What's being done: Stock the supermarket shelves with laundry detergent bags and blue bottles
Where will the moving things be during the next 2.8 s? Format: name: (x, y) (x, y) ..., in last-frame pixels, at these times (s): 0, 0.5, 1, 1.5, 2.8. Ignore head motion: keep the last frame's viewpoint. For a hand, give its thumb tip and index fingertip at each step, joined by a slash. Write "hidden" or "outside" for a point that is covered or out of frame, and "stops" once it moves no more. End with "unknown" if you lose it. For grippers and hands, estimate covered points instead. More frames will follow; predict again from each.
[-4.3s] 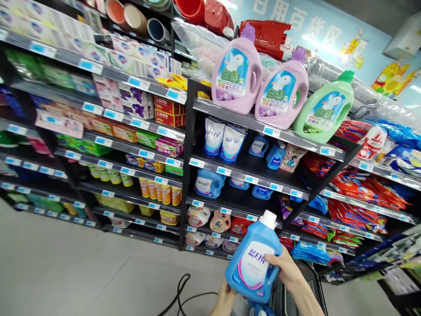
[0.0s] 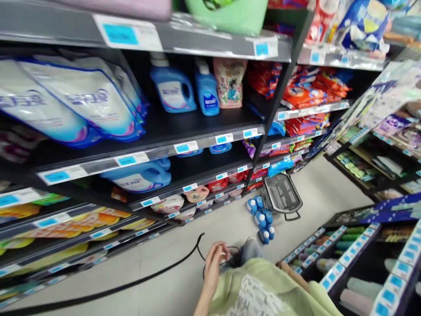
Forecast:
blue detergent bottle with white cap: (264, 236) (264, 236) (264, 236) (264, 236) (255, 232)
left hand: (221, 245)/(224, 244) (246, 237)/(246, 239) (282, 219)/(282, 222) (276, 224)/(274, 229) (251, 232)/(251, 235)

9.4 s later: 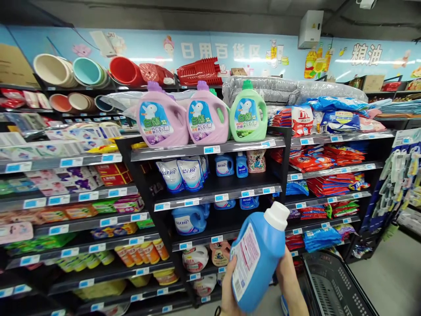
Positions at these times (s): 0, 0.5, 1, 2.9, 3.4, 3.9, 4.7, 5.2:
blue detergent bottle with white cap: hidden (263, 254) (280, 255) (262, 257) (257, 251) (256, 250) (247, 240) (254, 192)

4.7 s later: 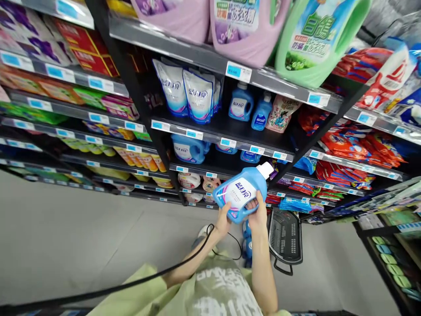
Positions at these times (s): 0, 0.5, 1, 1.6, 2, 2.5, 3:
blue detergent bottle with white cap: (243, 193) (263, 149) (243, 112) (238, 113) (237, 114) (236, 113) (237, 106)
left hand: (230, 200)/(233, 195) (236, 163)/(239, 162) (228, 153)/(232, 156) (226, 155)/(229, 159) (225, 160)/(228, 163) (225, 167)/(228, 171) (231, 174)/(232, 178)
right hand: (257, 190)/(259, 204) (260, 160)/(273, 163) (244, 118)/(255, 120) (239, 117)/(253, 103) (240, 123)/(240, 101) (241, 121)/(241, 105) (243, 193)/(243, 191)

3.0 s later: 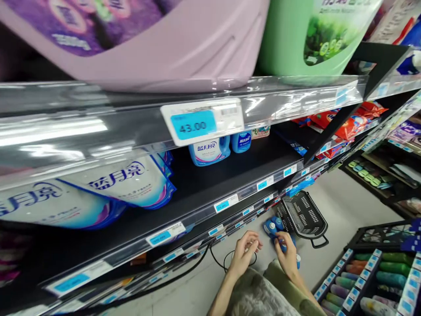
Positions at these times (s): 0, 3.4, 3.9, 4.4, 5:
blue detergent bottle with white cap: (297, 261) (308, 272) hidden hidden outside
left hand: (258, 240)/(259, 238) (317, 290)/(320, 288) unknown
right hand: (277, 238)/(275, 235) (309, 279)/(312, 277) unknown

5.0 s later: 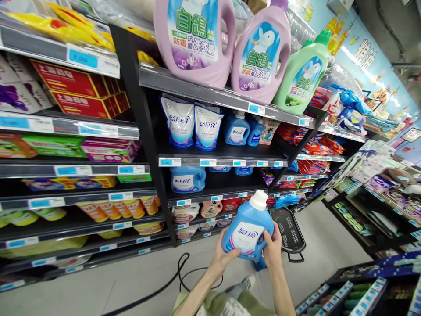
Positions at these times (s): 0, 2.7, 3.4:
blue detergent bottle with white cap: (249, 229) (256, 238) (257, 237)
left hand: (239, 249)/(233, 229) (247, 264)/(250, 245) (247, 255)/(245, 239)
right hand: (263, 229)/(266, 224) (284, 238)/(258, 228) (279, 239)/(258, 227)

